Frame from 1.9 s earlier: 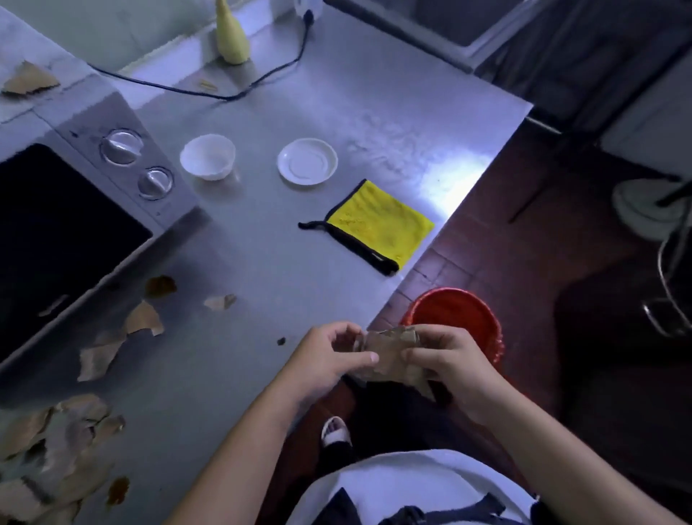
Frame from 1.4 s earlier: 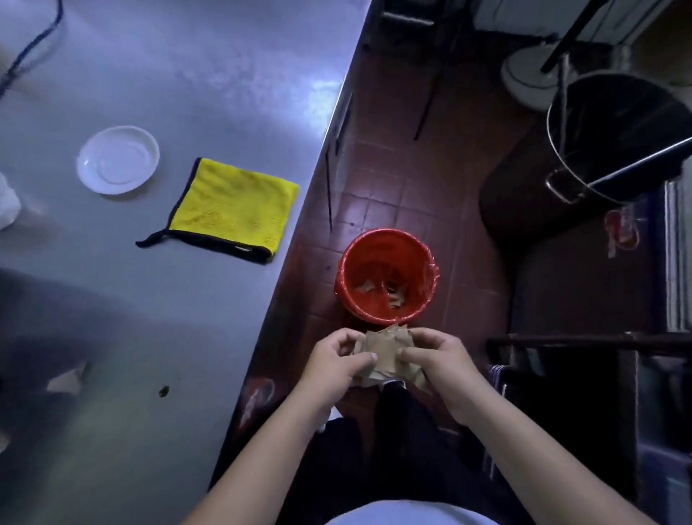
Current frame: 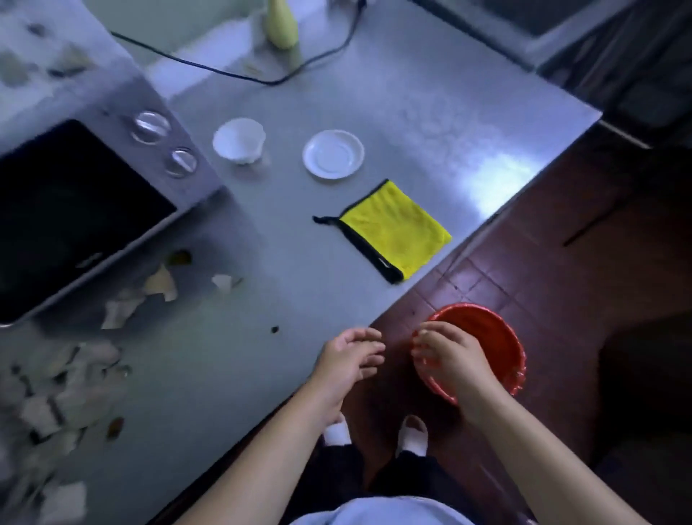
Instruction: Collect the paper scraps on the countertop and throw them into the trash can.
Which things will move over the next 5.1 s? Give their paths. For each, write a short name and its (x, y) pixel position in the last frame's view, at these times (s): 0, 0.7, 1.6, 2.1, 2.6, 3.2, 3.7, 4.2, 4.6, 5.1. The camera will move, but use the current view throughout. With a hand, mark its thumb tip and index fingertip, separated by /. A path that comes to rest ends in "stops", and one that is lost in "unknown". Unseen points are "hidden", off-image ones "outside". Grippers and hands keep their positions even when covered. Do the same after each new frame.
gathered brown paper scraps: (224, 283) (224, 283) (218, 291) (236, 333) (132, 364) (192, 363) (281, 314) (226, 305) (167, 396) (106, 423)
pale torn paper scrap: (121, 311) (121, 311) (121, 311) (125, 300) (129, 348) (183, 337) hidden hidden hidden hidden
tan triangular paper scrap: (160, 284) (160, 284) (160, 284) (160, 284) (160, 284) (160, 284) (159, 285) (181, 318) (162, 403) hidden
left hand: (379, 349)/(381, 340) (185, 361)/(188, 351) (121, 335)/(123, 319) (120, 303)/(121, 298) (114, 340)/(104, 329) (127, 332)/(137, 328) (159, 287)/(147, 280) (163, 320)/(155, 313) (152, 409)/(141, 395) (53, 520)/(47, 518)
right hand: (421, 337)/(414, 332) (229, 285)/(224, 270) (223, 286)/(220, 286) (227, 335)/(235, 330) (129, 366)/(124, 365) (190, 354)/(179, 331) (283, 307)/(271, 297) (223, 303)/(233, 297) (169, 385)/(172, 379) (101, 416)/(84, 411)

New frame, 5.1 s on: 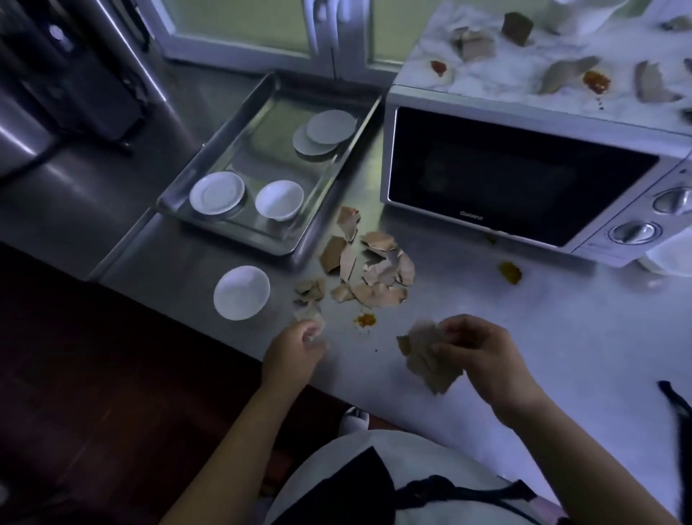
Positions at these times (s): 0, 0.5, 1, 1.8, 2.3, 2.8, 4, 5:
gathered brown paper scraps: (429, 355) (400, 338) (315, 323) (399, 355) (349, 336) (345, 344) (467, 367) (537, 417)
pale square paper scrap: (310, 322) (316, 331) (332, 326) hidden hidden hidden hidden hidden
folded brown paper scrap: (310, 290) (310, 290) (310, 290) (315, 283) (340, 304) (337, 325) hidden hidden
dark brown paper scrap: (332, 253) (332, 253) (332, 253) (332, 253) (332, 253) (332, 253) (330, 238) (473, 386)
left hand: (327, 341)/(321, 332) (300, 326)/(298, 316) (305, 321)/(308, 307) (309, 287)/(315, 288) (325, 310)/(332, 295) (333, 343)/(345, 313) (329, 245)/(333, 239) (511, 406)/(507, 385)
right hand: (437, 351)/(436, 337) (411, 341)/(408, 330) (331, 335)/(326, 330) (411, 356)/(409, 341) (358, 336)/(362, 327) (363, 347)/(345, 335) (472, 376)/(468, 361) (546, 421)/(541, 414)

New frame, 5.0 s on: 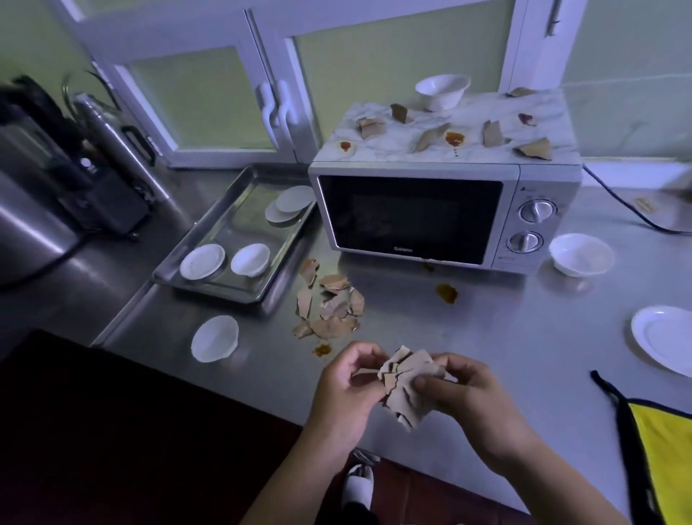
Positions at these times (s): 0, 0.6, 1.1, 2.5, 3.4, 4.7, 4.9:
gathered brown paper scraps: (409, 384) (634, 501) outside outside hidden hidden hidden
stack of brown paper scraps: (304, 302) (304, 302) (304, 302) (304, 302) (304, 302) (290, 328) (300, 326)
left hand: (394, 382)/(387, 363) (601, 473)/(617, 455) outside outside (312, 362)/(315, 355) (270, 314)/(276, 300) (279, 295)/(286, 289)
right hand: (415, 386)/(417, 384) (622, 491)/(653, 472) outside outside (408, 342)/(406, 340) (278, 321)/(276, 310) (292, 322)/(283, 313)

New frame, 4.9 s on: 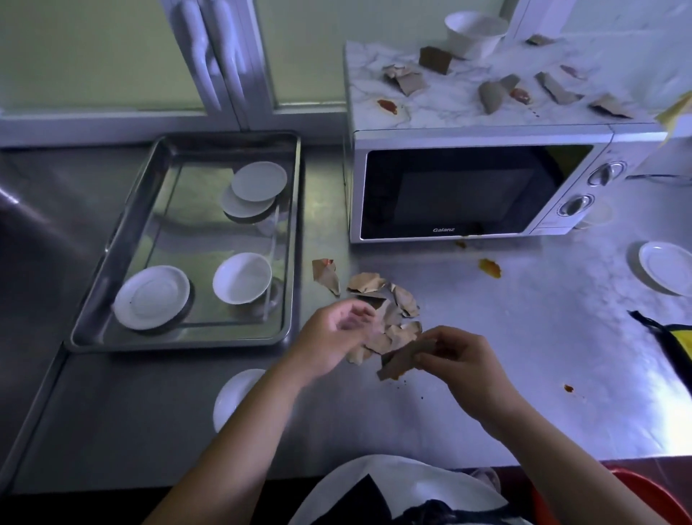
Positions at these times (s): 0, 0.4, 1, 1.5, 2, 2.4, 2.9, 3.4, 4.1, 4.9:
stack of brown paper scraps: (402, 359) (472, 364) (507, 373) (523, 361) (549, 380) (546, 379) (555, 367) (562, 385) (484, 359) (543, 407)
sauce-stained paper scrap: (325, 275) (333, 278) (347, 277) (454, 337) (509, 372) (521, 360) hidden hidden hidden hidden
curled tan paper scrap: (365, 283) (365, 283) (365, 283) (365, 283) (365, 283) (365, 283) (370, 282) (366, 277) (458, 357) hidden
small dark paper scrap: (371, 302) (371, 302) (371, 302) (371, 302) (371, 302) (371, 302) (371, 302) (371, 302) (371, 302) (367, 289)
left hand: (385, 332)/(378, 317) (331, 280)/(328, 264) (335, 280)/(339, 272) (474, 356)/(481, 354) (545, 397)/(525, 378) (524, 377)/(533, 368) (371, 284)/(372, 284) (372, 271)/(375, 267) (457, 347)/(457, 339) (369, 293)/(376, 293)
right hand: (418, 363)/(412, 356) (486, 376)/(494, 371) (526, 385)/(533, 374) (542, 370)/(561, 372) (557, 386)/(550, 354) (553, 386)/(548, 377) (563, 386)/(559, 374) (561, 403)/(563, 391) (487, 359)/(485, 360) (543, 411)/(548, 400)

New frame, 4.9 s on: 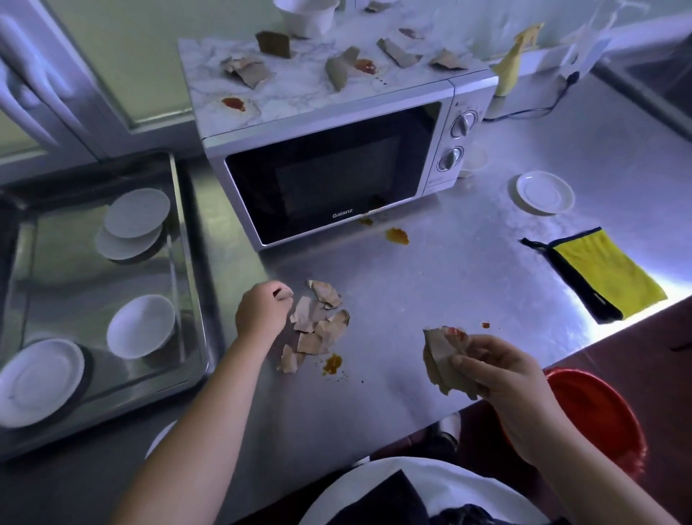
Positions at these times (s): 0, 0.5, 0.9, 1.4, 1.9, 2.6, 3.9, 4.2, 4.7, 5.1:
stack of brown paper scraps: (449, 360) (379, 358) (372, 368) (441, 380) (480, 365) (425, 323) (522, 288) (475, 306) (435, 320) (434, 329)
small dark paper scrap: (281, 294) (334, 360) (352, 360) hidden hidden hidden hidden hidden hidden hidden
pale creased paper scrap: (303, 314) (303, 314) (303, 314) (301, 310) (300, 315) (401, 330) hidden hidden hidden hidden
oblong tan paper scrap: (324, 293) (324, 293) (324, 293) (324, 293) (324, 293) (324, 293) (383, 275) (461, 311) hidden hidden
left hand: (283, 298)/(290, 296) (349, 338)/(326, 335) (332, 331)/(361, 339) (308, 314)/(297, 308) (287, 313)/(292, 311) (403, 335)/(401, 321) (379, 287)/(379, 279) (451, 327)/(457, 313) (330, 361)/(324, 357) (284, 358)/(285, 355)
right hand: (452, 363)/(451, 353) (385, 358)/(383, 352) (377, 369)/(380, 363) (447, 379)/(442, 362) (481, 370)/(477, 355) (435, 320)/(434, 321) (525, 285)/(525, 280) (486, 299)/(478, 292) (440, 314)/(428, 312) (442, 324)/(430, 313)

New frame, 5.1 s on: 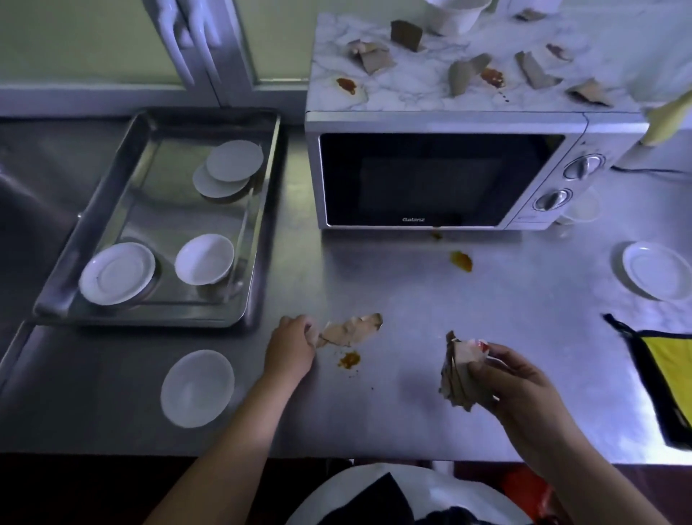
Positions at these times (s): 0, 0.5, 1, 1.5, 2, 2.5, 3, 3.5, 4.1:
stack of brown paper scraps: (463, 371) (426, 372) (440, 395) (457, 408) (484, 427) (529, 450) (671, 460) outside outside
small tan paper scraps: (313, 334) (304, 330) (343, 329) (341, 331) (368, 323) (396, 326) (572, 410) hidden hidden
left hand: (309, 335)/(311, 333) (292, 328)/(299, 333) (336, 331)/(337, 323) (330, 344)/(334, 330) (359, 332)/(360, 318) (403, 343)/(397, 320) (609, 444)/(635, 410) outside outside
right hand: (474, 370)/(464, 354) (438, 368)/(432, 353) (455, 394)/(451, 376) (466, 407)/(465, 387) (494, 427)/(492, 408) (538, 454)/(530, 435) (662, 454)/(655, 445) outside outside

